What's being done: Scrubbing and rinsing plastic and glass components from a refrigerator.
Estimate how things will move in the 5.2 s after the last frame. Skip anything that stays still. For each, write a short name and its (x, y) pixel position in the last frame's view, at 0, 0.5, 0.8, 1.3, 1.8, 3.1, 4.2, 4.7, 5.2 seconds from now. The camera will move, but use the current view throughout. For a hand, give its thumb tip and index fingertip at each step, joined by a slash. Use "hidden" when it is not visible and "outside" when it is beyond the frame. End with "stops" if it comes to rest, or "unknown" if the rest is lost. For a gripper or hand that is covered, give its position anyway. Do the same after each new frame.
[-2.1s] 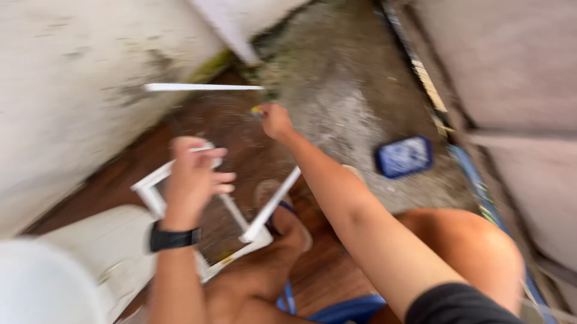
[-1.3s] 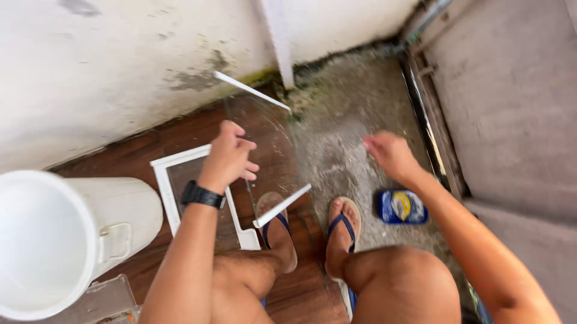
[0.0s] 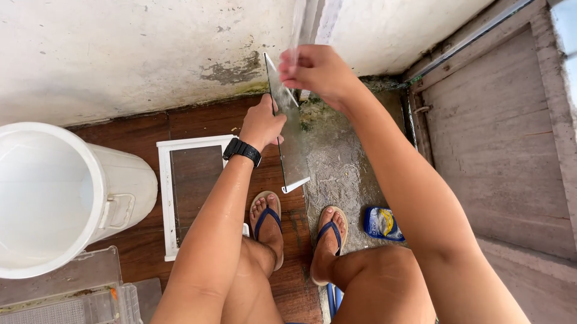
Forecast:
clear glass shelf with white edge strips: (288, 133) (286, 135) (287, 134) (284, 133) (281, 135) (279, 133) (268, 134) (261, 133) (261, 140)
left hand: (279, 117)/(274, 113) (279, 113)/(266, 97) (279, 107)/(273, 95) (275, 101)/(273, 117) (266, 101)/(269, 117) (262, 110)/(266, 125) (241, 140)/(240, 138) (239, 139)/(244, 136) (238, 141)/(241, 143)
right hand: (289, 69)/(281, 59) (283, 78)/(275, 70) (286, 69)/(279, 57) (291, 74)/(281, 75) (292, 78)/(283, 81) (288, 86)/(287, 97) (287, 92)/(284, 96) (292, 101)/(286, 106) (271, 90)/(268, 98)

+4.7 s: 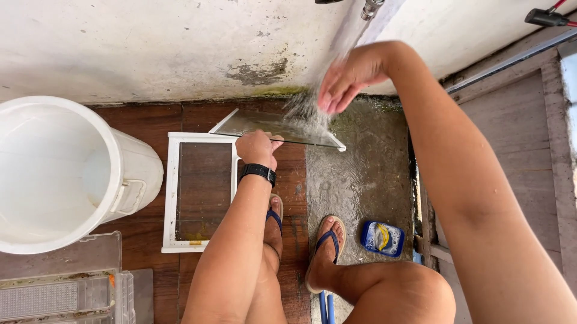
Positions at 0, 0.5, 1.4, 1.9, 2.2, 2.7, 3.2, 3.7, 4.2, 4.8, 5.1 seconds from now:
clear glass shelf with white edge strips: (282, 128) (283, 135) (318, 154) (335, 152) (313, 152) (312, 152) (301, 151) (296, 149) (295, 142) stops
left hand: (260, 131)/(265, 129) (260, 132)/(262, 135) (322, 131)/(309, 141) (337, 144)/(333, 146) (306, 153)/(300, 158) (298, 156)/(301, 155) (290, 135)/(283, 124) (282, 131)/(281, 124) (282, 124)/(281, 118) (277, 114)/(278, 119) (281, 110)/(279, 119)
right hand: (326, 101)/(317, 105) (306, 87)/(300, 94) (352, 133)/(352, 120) (368, 187)/(375, 189) (333, 200)/(335, 185) (304, 203)/(310, 188) (294, 215)/(295, 195) (315, 102)/(307, 100) (310, 84)/(299, 75) (315, 96)/(303, 90) (321, 98)/(309, 97)

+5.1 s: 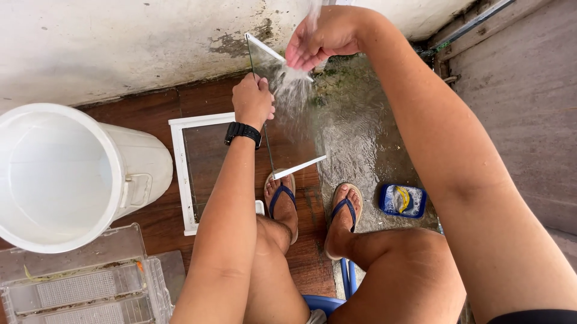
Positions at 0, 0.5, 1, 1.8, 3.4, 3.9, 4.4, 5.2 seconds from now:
clear glass shelf with white edge strips: (287, 112) (276, 109) (270, 107) (274, 108) (258, 120) (259, 127) (278, 138) (321, 142)
left hand: (265, 78)/(266, 88) (245, 95)/(248, 98) (240, 103)/(244, 107) (254, 108)/(250, 109) (231, 120)/(234, 112) (233, 125)/(239, 115) (244, 133)/(254, 122) (277, 131)/(291, 120)
right hand: (306, 56)/(291, 57) (305, 55)/(288, 62) (303, 62)/(296, 69) (308, 73)/(305, 77) unknown

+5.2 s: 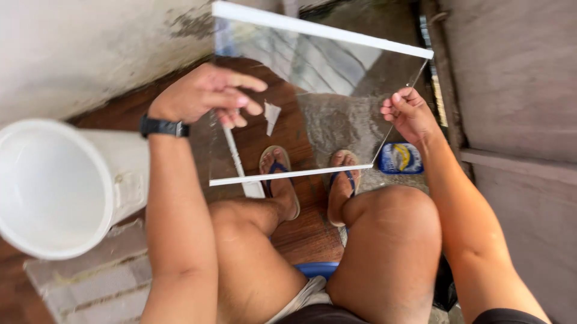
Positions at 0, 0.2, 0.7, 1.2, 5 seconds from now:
clear glass shelf with white edge strips: (305, 106) (337, 90) (479, 97) outside outside
left hand: (244, 100)/(261, 86) (243, 75)/(255, 67) (317, 57)/(314, 43) (309, 80)/(320, 65) unknown
right hand: (397, 95)/(396, 96) (457, 82)/(459, 84) outside outside outside

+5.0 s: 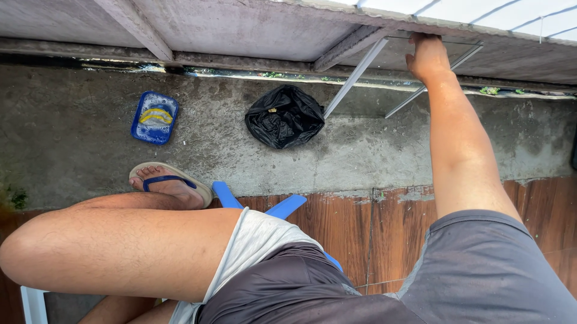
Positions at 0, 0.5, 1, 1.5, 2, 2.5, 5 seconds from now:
clear glass shelf with white edge strips: (397, 76) (393, 64) (406, 109) hidden hidden hidden hidden
white-framed glass shelf with notched side: hidden (66, 299) (66, 299) (66, 299) (66, 299) outside outside
right hand: (408, 58)/(413, 41) (410, 39)/(412, 19) (425, 89)/(432, 88) (297, 65)/(296, 61) (3, 180)/outside outside unknown

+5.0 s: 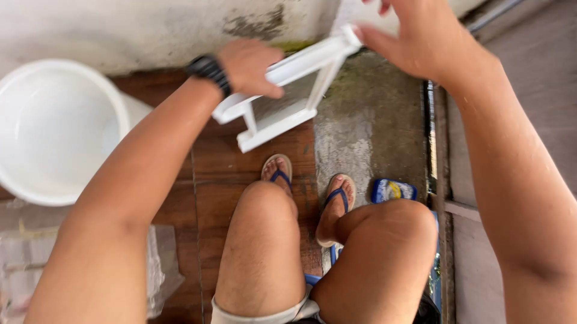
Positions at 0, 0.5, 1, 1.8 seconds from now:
white-framed glass shelf with notched side: (284, 92) (341, 124) (331, 103) (252, 123)
left hand: (278, 96)/(270, 74) (325, 103)/(332, 87) (319, 59)/(330, 50) (216, 95)/(216, 92)

